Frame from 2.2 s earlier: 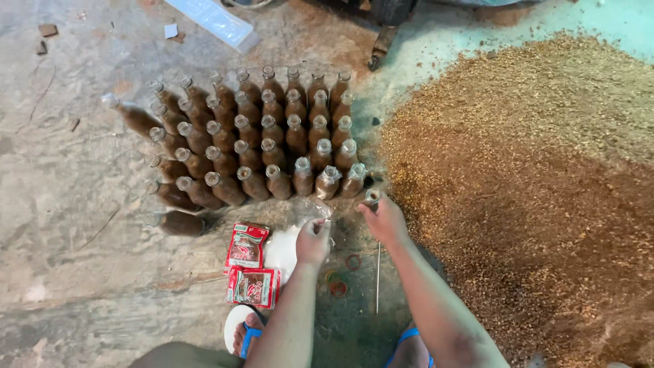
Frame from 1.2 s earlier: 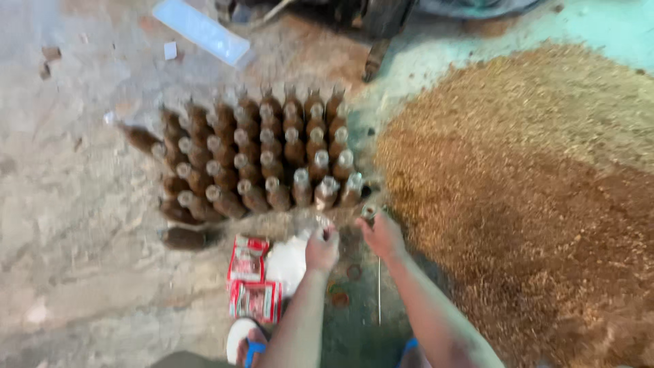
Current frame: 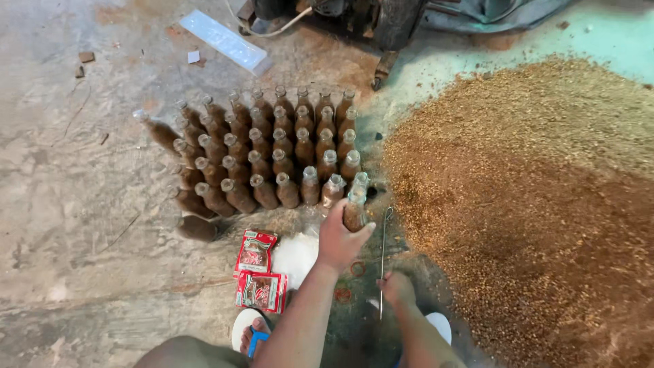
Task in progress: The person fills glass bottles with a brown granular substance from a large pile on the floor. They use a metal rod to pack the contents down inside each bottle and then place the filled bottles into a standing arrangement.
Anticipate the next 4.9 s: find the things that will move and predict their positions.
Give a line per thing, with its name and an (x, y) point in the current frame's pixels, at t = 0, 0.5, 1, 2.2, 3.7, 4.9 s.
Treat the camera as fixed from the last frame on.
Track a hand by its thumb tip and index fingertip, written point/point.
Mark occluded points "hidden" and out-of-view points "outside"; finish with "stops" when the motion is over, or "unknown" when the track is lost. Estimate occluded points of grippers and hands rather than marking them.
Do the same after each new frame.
glass bottle of brown granules: (355, 208) (370, 222) (395, 224) (429, 202) (407, 205) (371, 209)
thin metal rod: (383, 263) (389, 245) (559, 141) (594, 144) (512, 167) (372, 269)
left hand: (374, 225)/(359, 213) (385, 237)/(370, 215) (407, 245)/(396, 215) (431, 222)/(427, 201) (418, 222)/(408, 204) (350, 226)/(358, 214)
right hand: (377, 281)/(385, 287) (380, 265)/(381, 266) (497, 159)/(496, 158) (519, 170)/(515, 163) (477, 196)/(475, 189) (360, 211)/(368, 200)

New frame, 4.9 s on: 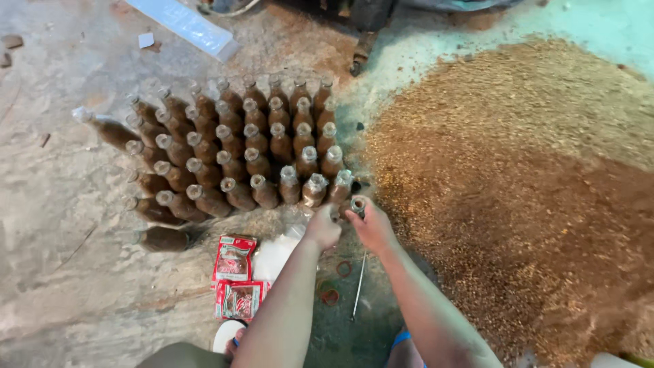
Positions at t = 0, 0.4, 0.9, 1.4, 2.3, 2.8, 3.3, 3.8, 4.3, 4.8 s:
glass bottle of brown granules: (358, 209) (360, 207) (366, 211) (364, 210) (348, 210) (318, 266) (289, 233) (296, 238) (352, 235) (348, 239)
left hand: (336, 227)/(344, 213) (340, 230)/(346, 206) (340, 231)/(342, 206) (337, 233)/(339, 207) (365, 227)/(351, 204) (351, 264)/(336, 230) (316, 244)/(295, 221) (315, 240)/(297, 227) (363, 244)/(355, 227) (361, 253)/(347, 217)
right hand: (347, 211)/(354, 199) (351, 212)/(358, 199) (354, 213)/(361, 206) (356, 210)/(363, 207) (349, 218)/(354, 206) (347, 241)/(303, 228) (342, 261)/(339, 262) (299, 268)/(308, 265) (331, 260)/(337, 254) (316, 265)/(321, 253)

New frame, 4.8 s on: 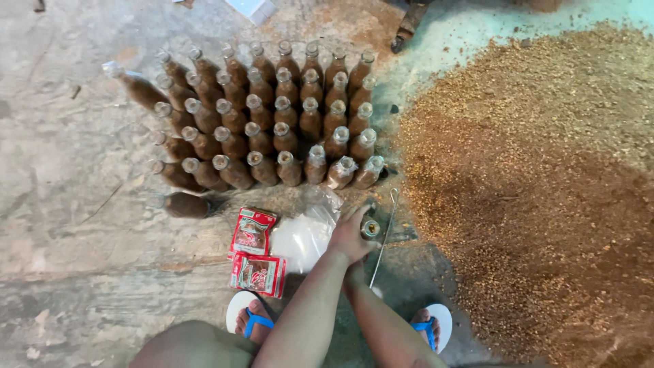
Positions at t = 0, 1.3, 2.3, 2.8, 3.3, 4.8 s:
glass bottle of brown granules: (369, 230) hidden (370, 231) (370, 231) (369, 233) (346, 242)
small clear plastic sheet: hidden (314, 251) (373, 224) (374, 223) (370, 231) (339, 214)
left hand: (380, 247)/(370, 207) (309, 231)/(294, 227) (382, 240)/(382, 221) (382, 241)/(381, 216) (385, 238)/(382, 229) (357, 222)/(346, 228)
right hand: (333, 251)/(338, 239) (323, 250)/(325, 245) (382, 223)/(390, 215) (383, 226)/(383, 217) (379, 231)/(381, 224) (380, 233)/(368, 231)

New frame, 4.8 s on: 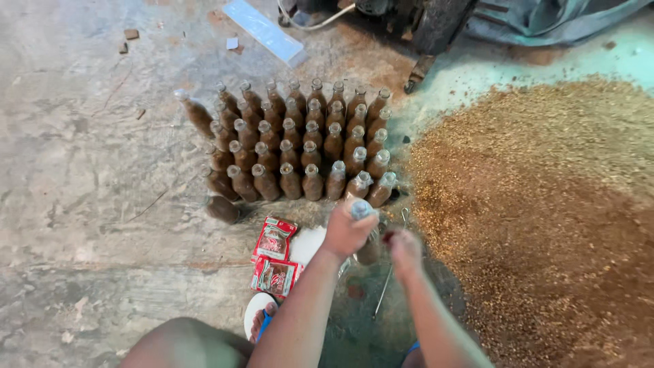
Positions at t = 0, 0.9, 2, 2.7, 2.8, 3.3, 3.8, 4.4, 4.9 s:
glass bottle of brown granules: (365, 234) (368, 261) (362, 242) (383, 244) (386, 246) (384, 251) (392, 245) (379, 266) (392, 265)
small clear plastic sheet: (360, 210) (362, 223) (357, 221) (388, 236) (391, 239) (392, 246) (401, 246) (388, 239) (397, 257)
red rubber band: (388, 237) (386, 228) hidden (410, 237) (415, 236) (395, 245) (400, 249) (406, 254) (417, 246)
left hand: (375, 217)/(365, 222) (390, 236)/(381, 235) (386, 240)/(380, 237) (399, 249)/(382, 246) (403, 250)/(384, 247) (405, 259)/(378, 257) (402, 252)/(385, 254) (407, 260)/(396, 257) (419, 278)/(399, 265)
right hand: (393, 239)/(382, 237) (377, 232)/(384, 225) (343, 271)/(357, 250) (418, 246)/(422, 249) (414, 244)/(416, 245) (406, 255)/(386, 243) (400, 265)/(384, 230) (414, 263)/(409, 265) (435, 256)/(413, 239)

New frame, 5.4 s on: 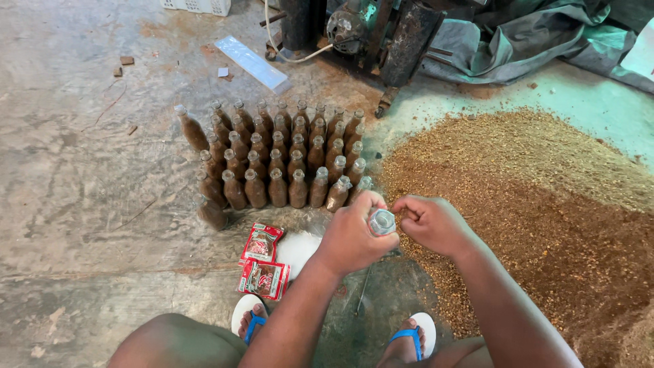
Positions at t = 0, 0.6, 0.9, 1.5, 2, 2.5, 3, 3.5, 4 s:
glass bottle of brown granules: (377, 227) (357, 235) (358, 238) (359, 240) (377, 234) (390, 237) (378, 253) (378, 261) (392, 240)
small clear plastic sheet: (382, 222) (363, 209) (363, 208) (366, 213) (379, 223) (393, 233) (387, 232) (391, 230) (395, 237)
red rubber band: (395, 215) (402, 212) (364, 216) (367, 221) hidden hidden hidden (394, 239) hidden
left hand: (396, 234)/(381, 212) (378, 221)/(365, 219) (379, 219)/(366, 220) (381, 222)/(372, 219) (398, 243)/(388, 239) (408, 242)/(389, 241) (404, 244)/(387, 243) (410, 246)/(392, 249) (398, 249)/(389, 248)
right hand: (407, 221)/(391, 212) (451, 206)/(454, 224) (451, 222)/(456, 209) (388, 216)/(418, 192) (366, 237)/(376, 203) (383, 221)/(378, 222) (437, 209)/(434, 209) (416, 225)/(422, 208) (386, 252)/(393, 226)

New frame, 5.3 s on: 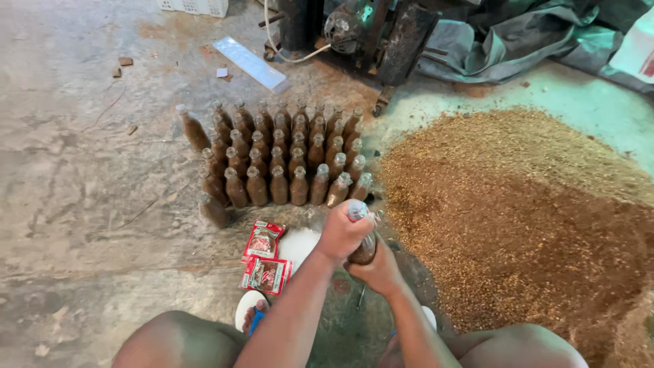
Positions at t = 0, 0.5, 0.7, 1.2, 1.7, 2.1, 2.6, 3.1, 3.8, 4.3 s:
glass bottle of brown granules: (361, 235) (334, 219) (338, 188) (326, 137) (318, 158) stops
small clear plastic sheet: (357, 210) (336, 204) (336, 178) (335, 119) (322, 148) (320, 150) stops
glass bottle of brown granules: (354, 151) (354, 151) (354, 151) (354, 151) (354, 151) (354, 151) (353, 154) (358, 136) (378, 192) (383, 197)
left hand: (377, 218)/(369, 218) (351, 235)/(337, 214) (351, 204)/(334, 173) (312, 161)/(305, 144) (301, 181)/(300, 178) (301, 179)/(299, 178) (333, 171)/(332, 164) (343, 174)/(339, 168) (386, 210)/(378, 179) (392, 222)/(382, 197)
right hand: (345, 268)/(357, 244) (338, 240)/(336, 212) (332, 184)/(331, 162) (324, 132)/(329, 119) (319, 156)/(319, 147) (314, 165)/(318, 158) (347, 159)/(350, 151) (360, 135)/(365, 130) (380, 185)/(380, 171) (379, 200)/(384, 182)

